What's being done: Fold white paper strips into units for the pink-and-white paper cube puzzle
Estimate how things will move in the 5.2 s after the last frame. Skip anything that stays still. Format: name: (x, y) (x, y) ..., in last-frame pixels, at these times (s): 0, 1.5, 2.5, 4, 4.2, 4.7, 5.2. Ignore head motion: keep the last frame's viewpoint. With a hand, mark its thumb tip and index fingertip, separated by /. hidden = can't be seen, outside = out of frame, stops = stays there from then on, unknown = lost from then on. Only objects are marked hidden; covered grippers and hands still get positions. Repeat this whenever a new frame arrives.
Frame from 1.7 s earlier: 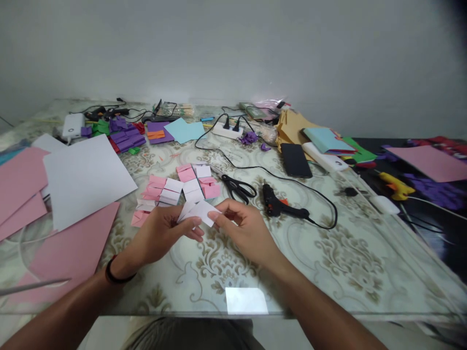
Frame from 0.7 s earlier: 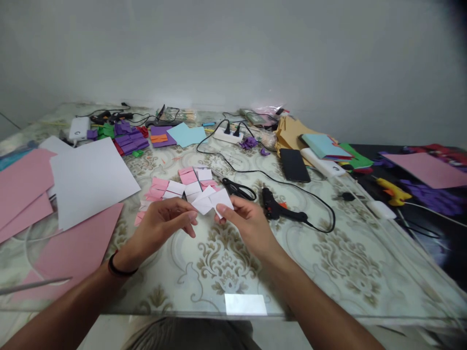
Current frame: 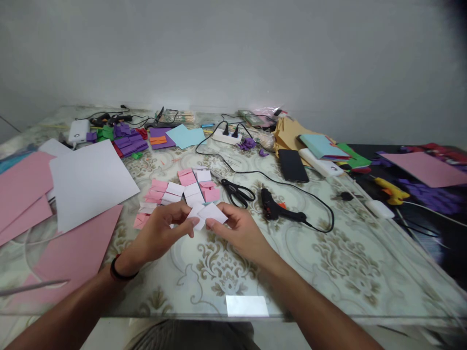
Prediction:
folded white paper piece: (205, 215) (197, 224) (199, 212) (199, 230) (197, 230) (188, 211) (193, 229)
left hand: (197, 217)/(192, 226) (201, 223)/(203, 220) (188, 205)/(184, 209) (199, 227)/(202, 232) (199, 226)/(202, 232) (189, 213)/(191, 219) (196, 220)/(198, 224)
right hand: (205, 222)/(207, 220) (206, 220)/(205, 227) (213, 211)/(207, 201) (210, 227)/(207, 232) (211, 226)/(209, 232) (227, 214)/(226, 217) (209, 224)/(207, 228)

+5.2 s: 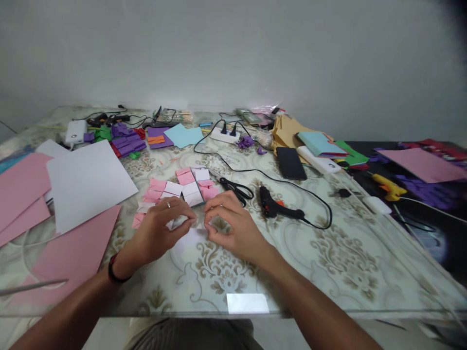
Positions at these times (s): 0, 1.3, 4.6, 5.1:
folded white paper piece: (191, 227) (194, 232) (211, 220) (197, 230)
left hand: (194, 219)/(196, 222) (190, 228)/(195, 228) (185, 284)/(189, 282) (196, 222)/(198, 225)
right hand: (208, 222)/(206, 227) (202, 227)/(201, 230) (217, 212)/(218, 216) (207, 223)/(206, 228)

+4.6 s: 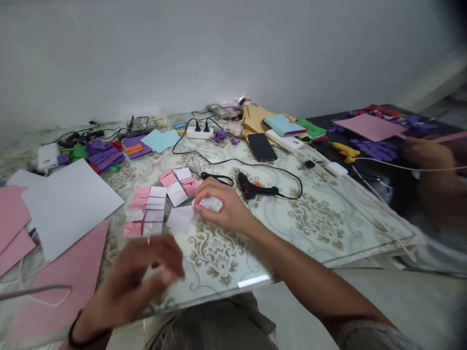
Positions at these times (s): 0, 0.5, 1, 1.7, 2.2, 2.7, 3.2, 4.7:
folded white paper piece: (191, 214) (182, 226) (183, 228) (183, 212) (186, 211) (188, 214) (184, 211) (182, 218)
left hand: (169, 271)/(175, 271) (181, 220)/(183, 222) (181, 226)/(183, 227) (181, 215)/(180, 204) (174, 214)/(180, 200) (174, 213)/(182, 205) (174, 214)/(178, 196) (185, 218)/(189, 214)
right hand: (196, 206)/(197, 208) (190, 218)/(189, 222) (187, 224)/(188, 227) (194, 206)/(192, 209) (191, 207)/(184, 195) (189, 209)/(181, 207) (189, 205)/(184, 205) (190, 213)/(188, 216)

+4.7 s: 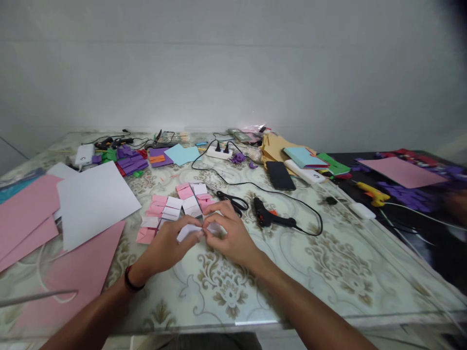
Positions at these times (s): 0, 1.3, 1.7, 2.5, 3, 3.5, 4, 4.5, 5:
folded white paper piece: (198, 231) (195, 222) (205, 233) (203, 225) (201, 226) (198, 227) (196, 224) (196, 224) (194, 227)
left hand: (201, 232)/(204, 228) (192, 225)/(195, 225) (195, 228)/(200, 219) (194, 231)/(201, 223) (195, 236)/(196, 230) (198, 242)/(198, 229) (194, 230)/(191, 234) (195, 230)/(193, 233) (195, 230)/(193, 237)
right hand: (206, 228)/(205, 230) (221, 207)/(211, 202) (205, 231)/(205, 232) (217, 222)/(209, 222) (207, 233)/(200, 226) (208, 229)/(202, 226) (206, 229)/(204, 229) (202, 229)/(202, 228) (201, 229)/(201, 230)

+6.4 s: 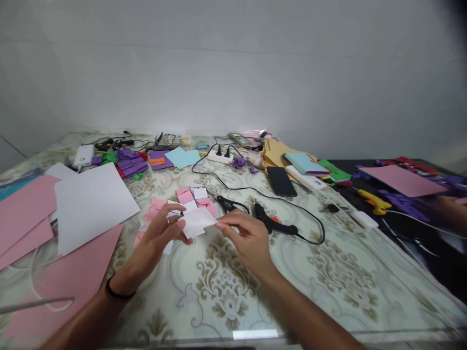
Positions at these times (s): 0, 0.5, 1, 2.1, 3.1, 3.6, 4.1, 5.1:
folded white paper piece: (197, 222) (199, 234) (201, 236) (204, 232) (203, 236) (203, 234) (205, 239) (207, 242)
left hand: (183, 218)/(187, 212) (191, 229)/(193, 228) (185, 228)/(184, 232) (190, 224)/(190, 236) (191, 227)/(190, 237) (189, 228)/(190, 239) (188, 231)/(186, 244) (195, 233)/(191, 249)
right hand: (217, 222)/(215, 226) (208, 230)/(202, 226) (210, 234)/(203, 237) (207, 232)/(202, 219) (200, 236)/(201, 231) (203, 233)/(205, 229) (201, 238)/(202, 235) (202, 241)/(205, 243)

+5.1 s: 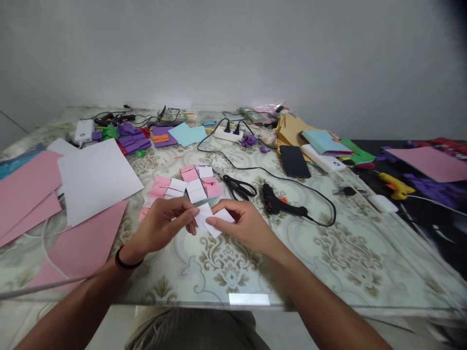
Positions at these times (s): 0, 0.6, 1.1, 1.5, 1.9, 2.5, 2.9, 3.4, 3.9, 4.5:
folded white paper piece: (211, 219) (204, 222) (204, 223) (201, 225) (198, 212) (203, 205) (202, 214) (204, 219) (197, 199) (206, 208)
left hand: (199, 209)/(195, 225) (202, 219)/(196, 227) (202, 223)/(201, 226) (201, 224)/(201, 227) (189, 213)/(196, 212) (210, 243)/(203, 204) (202, 215)/(198, 220) (204, 224)/(199, 233) (197, 204)/(197, 214) (207, 219)/(197, 228)
right hand: (206, 217)/(209, 219) (208, 220)/(210, 225) (208, 222)/(209, 226) (211, 222)/(223, 229) (233, 198)/(226, 213) (219, 208)/(221, 213) (213, 218)/(215, 222) (212, 227)/(219, 232) (228, 205)/(229, 210) (216, 205)/(217, 209)

